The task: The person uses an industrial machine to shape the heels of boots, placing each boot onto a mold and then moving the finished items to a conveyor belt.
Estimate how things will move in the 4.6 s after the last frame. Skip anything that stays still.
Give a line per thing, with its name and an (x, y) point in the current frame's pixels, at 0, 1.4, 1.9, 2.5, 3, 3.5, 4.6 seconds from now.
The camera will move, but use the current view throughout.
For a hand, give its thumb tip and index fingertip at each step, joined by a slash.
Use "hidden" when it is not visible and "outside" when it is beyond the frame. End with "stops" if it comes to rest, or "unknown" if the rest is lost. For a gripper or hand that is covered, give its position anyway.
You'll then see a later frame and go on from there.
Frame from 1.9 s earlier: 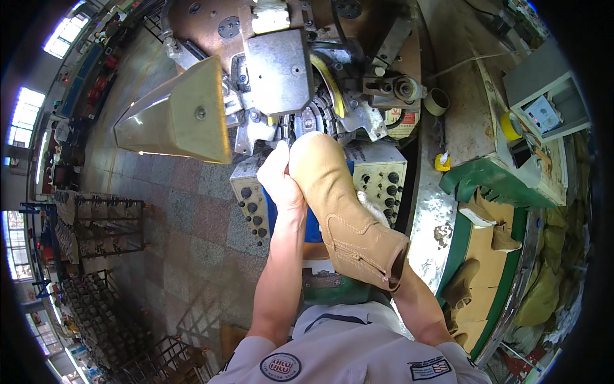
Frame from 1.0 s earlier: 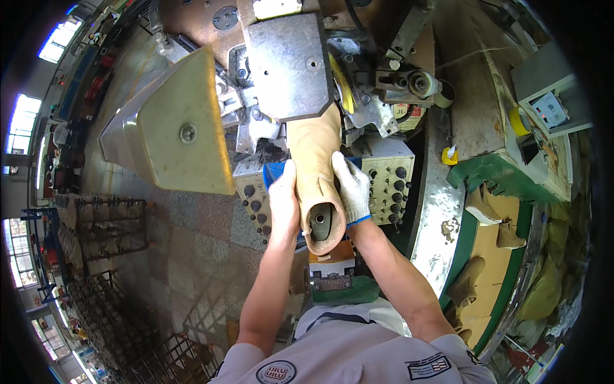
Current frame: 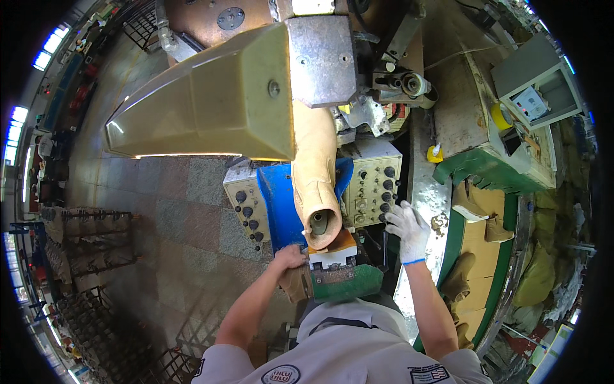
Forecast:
tan suede boot: (315, 175) (300, 182) (294, 186) (303, 287) (303, 287) (303, 287) (297, 287)
tan suede boot: (296, 283) (471, 304) (468, 309) stops
tan suede boot: (468, 204) (468, 204) (462, 212) (452, 236) (355, 209) (321, 177) (326, 190)
left hand: (306, 259)/(299, 253) (284, 181)/(250, 169) (261, 193)/(234, 179) (312, 220)/(296, 203) (314, 192)/(305, 175) (293, 169)/(308, 169) (308, 256)/(298, 251)
right hand: (410, 212)/(402, 202) (480, 279)/(478, 287) (460, 206)/(456, 218) (454, 232)/(439, 220) (367, 186)/(351, 176) (335, 153)/(323, 154) (424, 216)/(412, 208)

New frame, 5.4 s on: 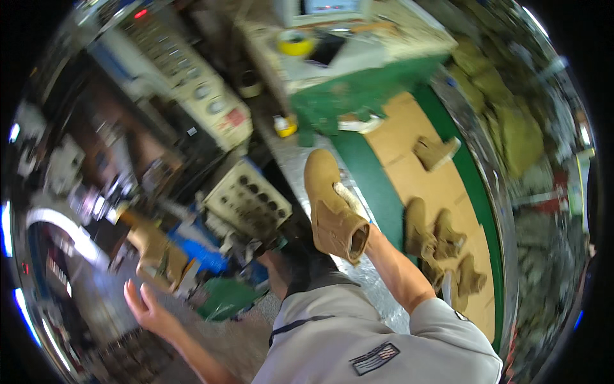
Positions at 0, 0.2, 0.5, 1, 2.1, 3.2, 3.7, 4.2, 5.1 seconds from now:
tan suede boot: (334, 206) (398, 188) (403, 198) (409, 211) stops
tan suede boot: (156, 254) (155, 253) (153, 262) (146, 260) hidden hidden hidden hidden (221, 273)
tan suede boot: (436, 153) (436, 153) (436, 153) (438, 158) (171, 255) (145, 247) (144, 243) (149, 245) (155, 251)
left hand: (142, 287)/(128, 282) (150, 264)/(144, 265) (155, 266)/(142, 268) (159, 282)/(148, 281) (157, 251)/(153, 242) (149, 244)/(163, 232) (149, 243)/(165, 231) (155, 243)/(173, 233) (230, 295)/(227, 290)
right hand: (338, 185)/(319, 192) (407, 175)/(390, 176) (410, 185)/(417, 192) (441, 156)/(442, 160) (183, 229)/(185, 226) (159, 220)/(170, 205) (159, 218)/(161, 207) (163, 222)/(170, 222) (242, 220)/(243, 212)

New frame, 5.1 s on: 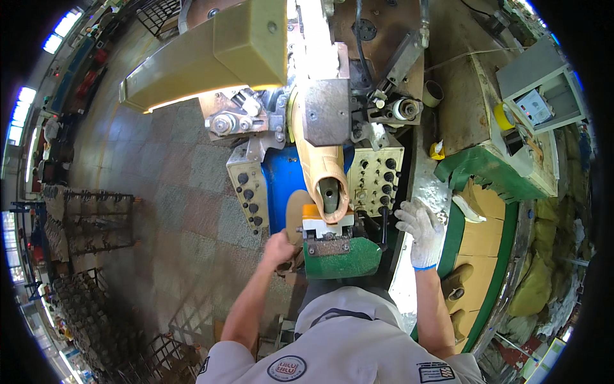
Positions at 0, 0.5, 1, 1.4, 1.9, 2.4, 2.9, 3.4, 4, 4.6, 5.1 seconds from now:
tan suede boot: (457, 282) (457, 282) (457, 282) (457, 282) (456, 292) (449, 311) (454, 319) (462, 298) (464, 281) (459, 274) (458, 273)
tan suede boot: (298, 219) (364, 235) (469, 283) (466, 310) (470, 314) stops
tan suede boot: (321, 173) (321, 173) (321, 173) (278, 148) (365, 194) (468, 265) (463, 287) stops
left hand: (293, 246)/(291, 238) (361, 305)/(344, 265) (288, 181)/(261, 158) (259, 157)/(216, 147) (345, 160)/(335, 167) (462, 260)/(461, 260) (455, 280)/(454, 276) (490, 261)/(479, 266) (503, 260)/(496, 245) (499, 254)/(491, 239) (501, 255)/(494, 240)
right hand: (424, 209)/(415, 200) (380, 254)/(366, 211) (480, 279)/(475, 273) (472, 319)/(465, 318) (446, 300)/(458, 306) (450, 325)/(451, 322) (454, 338)/(452, 331) (466, 325)/(467, 313) (470, 307)/(470, 295) (466, 303)/(471, 291) (466, 301)/(467, 290)

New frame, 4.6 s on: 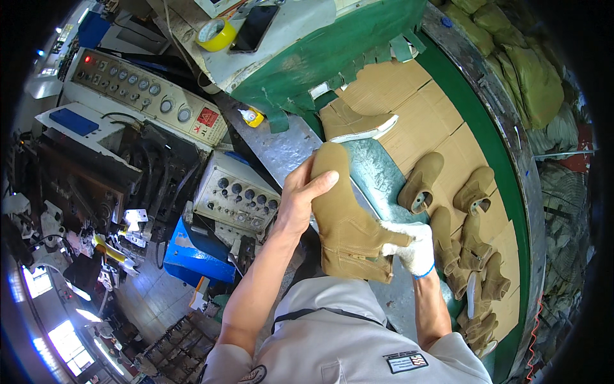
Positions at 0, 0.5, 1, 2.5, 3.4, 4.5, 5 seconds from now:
tan suede boot: (347, 219) (352, 215) (352, 212) (416, 186) stops
tan suede boot: (356, 123) (356, 123) (356, 123) (270, 209) (156, 265) (158, 256) (160, 253)
left hand: (334, 178)/(333, 155) (340, 176)/(342, 149) (341, 172)/(342, 145) (187, 228)/(198, 223) (148, 266)/(145, 260) (154, 260)/(167, 250) (158, 266)/(167, 259)
right hand: (378, 251)/(380, 227) (382, 244)/(383, 223) (382, 237)/(383, 217) (271, 199)/(264, 188) (150, 251)/(152, 236) (154, 239)/(160, 242) (174, 232)/(178, 226)

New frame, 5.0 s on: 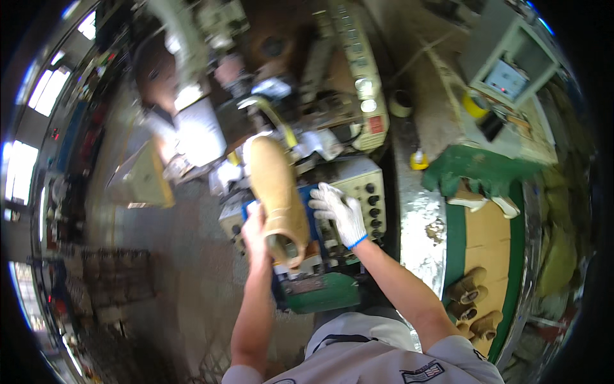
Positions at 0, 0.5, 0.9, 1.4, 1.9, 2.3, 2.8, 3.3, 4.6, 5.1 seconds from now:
tan suede boot: (276, 197) (285, 217) (279, 206) (283, 204) (274, 203) (273, 240) (274, 284) hidden (288, 274) (242, 293)
tan suede boot: (466, 197) (466, 197) (471, 195) (475, 231) (408, 243) (332, 251) (281, 215) (272, 204) (283, 302) (283, 302)
left hand: (255, 207)/(268, 208) (303, 229)/(263, 206) (289, 232)/(261, 208) (290, 230)/(267, 210) (282, 225)/(265, 210) (280, 223)/(280, 205) (257, 187)/(258, 185) (254, 195)/(277, 192) (305, 276)/(300, 274) (247, 338)/(244, 322)
right hand: (330, 194)/(324, 189) (450, 218)/(448, 220) (454, 194)/(457, 199) (461, 239)/(449, 230) (399, 219)/(380, 211) (343, 226)/(330, 213) (304, 198)/(300, 182) (293, 182)/(288, 183) (392, 225)/(388, 219) (350, 273)/(340, 250)

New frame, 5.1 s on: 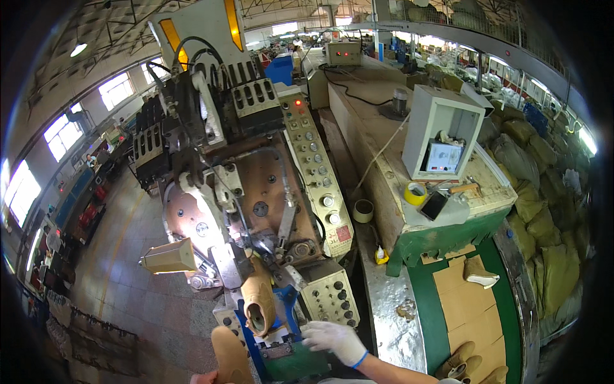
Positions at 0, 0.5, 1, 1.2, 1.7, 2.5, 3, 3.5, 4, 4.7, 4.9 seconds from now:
tan suede boot: (230, 355) (429, 306) (390, 336) stops
tan suede boot: (481, 273) (481, 273) (481, 273) (480, 281) (461, 283) (283, 311) (257, 293) stops
left hand: outside/(231, 378) (260, 314)/(244, 308) (253, 312)/(241, 312) (248, 317)/(238, 317) (237, 333)/(233, 331) (256, 295)/(257, 296) (245, 291)/(250, 288) (244, 292)/(261, 295) (245, 293)/(264, 300) (247, 291)/(263, 296) (246, 291)/(263, 295)
right hand: (313, 338)/(307, 326) (419, 297)/(410, 298) (462, 303)/(464, 311) (478, 280)/(477, 286) (460, 301)/(453, 296) (295, 299)/(292, 290) (270, 283)/(269, 284) stops

